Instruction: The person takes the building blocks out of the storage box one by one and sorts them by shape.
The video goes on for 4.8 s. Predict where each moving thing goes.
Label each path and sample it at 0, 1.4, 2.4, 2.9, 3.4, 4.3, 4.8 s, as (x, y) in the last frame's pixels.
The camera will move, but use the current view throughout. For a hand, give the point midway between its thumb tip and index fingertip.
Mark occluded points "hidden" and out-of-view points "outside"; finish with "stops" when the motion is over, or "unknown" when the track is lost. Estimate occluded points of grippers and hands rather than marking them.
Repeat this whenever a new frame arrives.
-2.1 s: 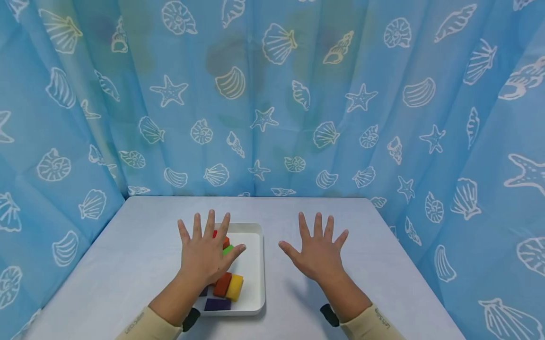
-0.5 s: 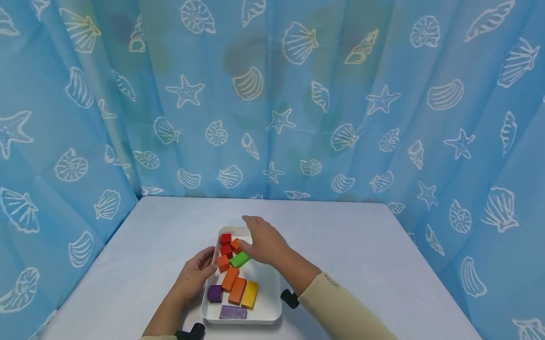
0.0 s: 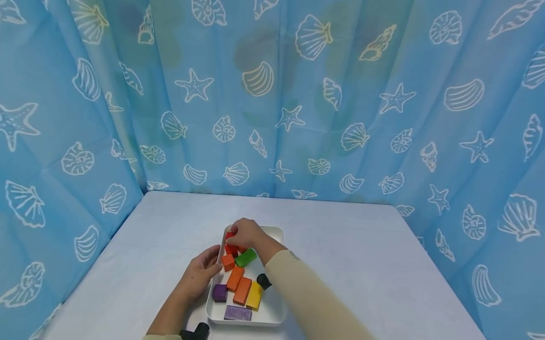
red cube block: (231, 237) (300, 240) (294, 246) stops
orange cube block: (244, 248) (244, 248) (244, 248) (244, 248) (244, 248) (244, 241) (273, 234)
right hand: (235, 234) (301, 239) (297, 242) (272, 228) (244, 232) (245, 239) (273, 231)

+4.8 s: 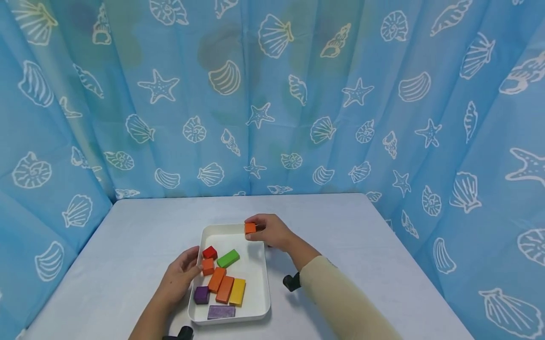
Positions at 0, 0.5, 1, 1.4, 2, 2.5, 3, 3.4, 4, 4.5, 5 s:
orange cube block: (250, 229) (291, 232) (288, 238) stops
right hand: (251, 227) (291, 231) (288, 238) (288, 238) (288, 238) (287, 238) (270, 230) (231, 222) (216, 241) (213, 251) (218, 244)

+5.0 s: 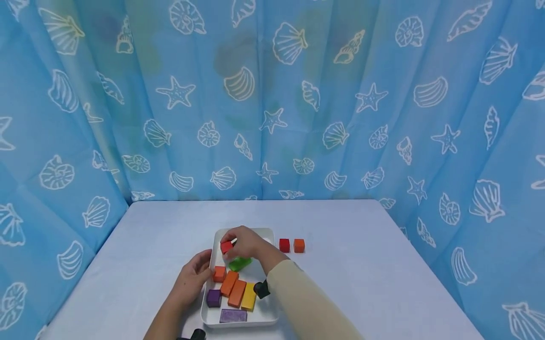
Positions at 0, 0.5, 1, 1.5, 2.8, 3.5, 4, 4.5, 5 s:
red cube block: (227, 247) (244, 241) (265, 239) (297, 236) (316, 245) stops
right hand: (230, 248) (245, 239) (265, 238) (296, 234) (315, 242) (315, 240) (296, 232) (270, 227) (237, 234)

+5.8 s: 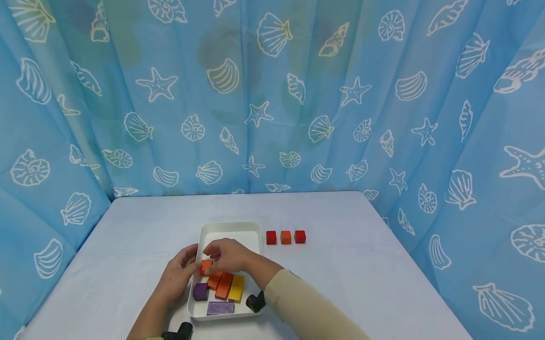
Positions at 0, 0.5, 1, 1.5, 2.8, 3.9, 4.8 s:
orange cube block: (206, 267) (206, 267) (207, 261) (213, 250) (262, 230) (314, 230) (315, 236)
right hand: (212, 260) (211, 264) (214, 262) (219, 249) (265, 229) (316, 228) (317, 233)

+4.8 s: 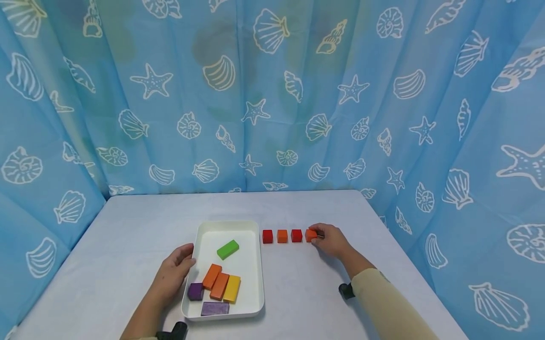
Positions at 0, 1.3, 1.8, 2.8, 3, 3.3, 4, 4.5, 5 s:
purple cube block: (196, 292) (196, 292) (196, 292) (196, 292) (196, 292) (196, 292) (196, 289) (203, 280) (229, 263)
right hand: (314, 232) (313, 225) (285, 216) (207, 254) (204, 267) (203, 280) (201, 289) (206, 279) (230, 262)

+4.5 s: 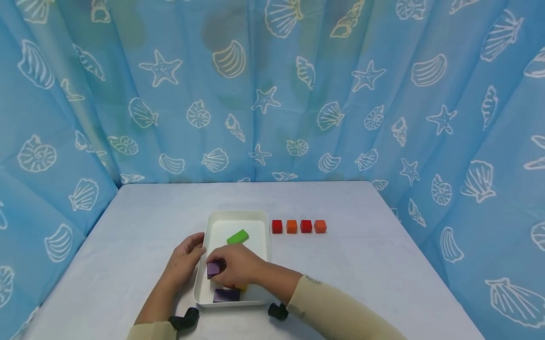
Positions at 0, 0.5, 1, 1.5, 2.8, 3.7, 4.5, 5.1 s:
purple cube block: (213, 269) (239, 254) (276, 235) (305, 228) (333, 226) stops
right hand: (217, 269) (240, 253) (276, 233) (305, 227) (333, 224) (333, 222) (293, 213) (256, 215)

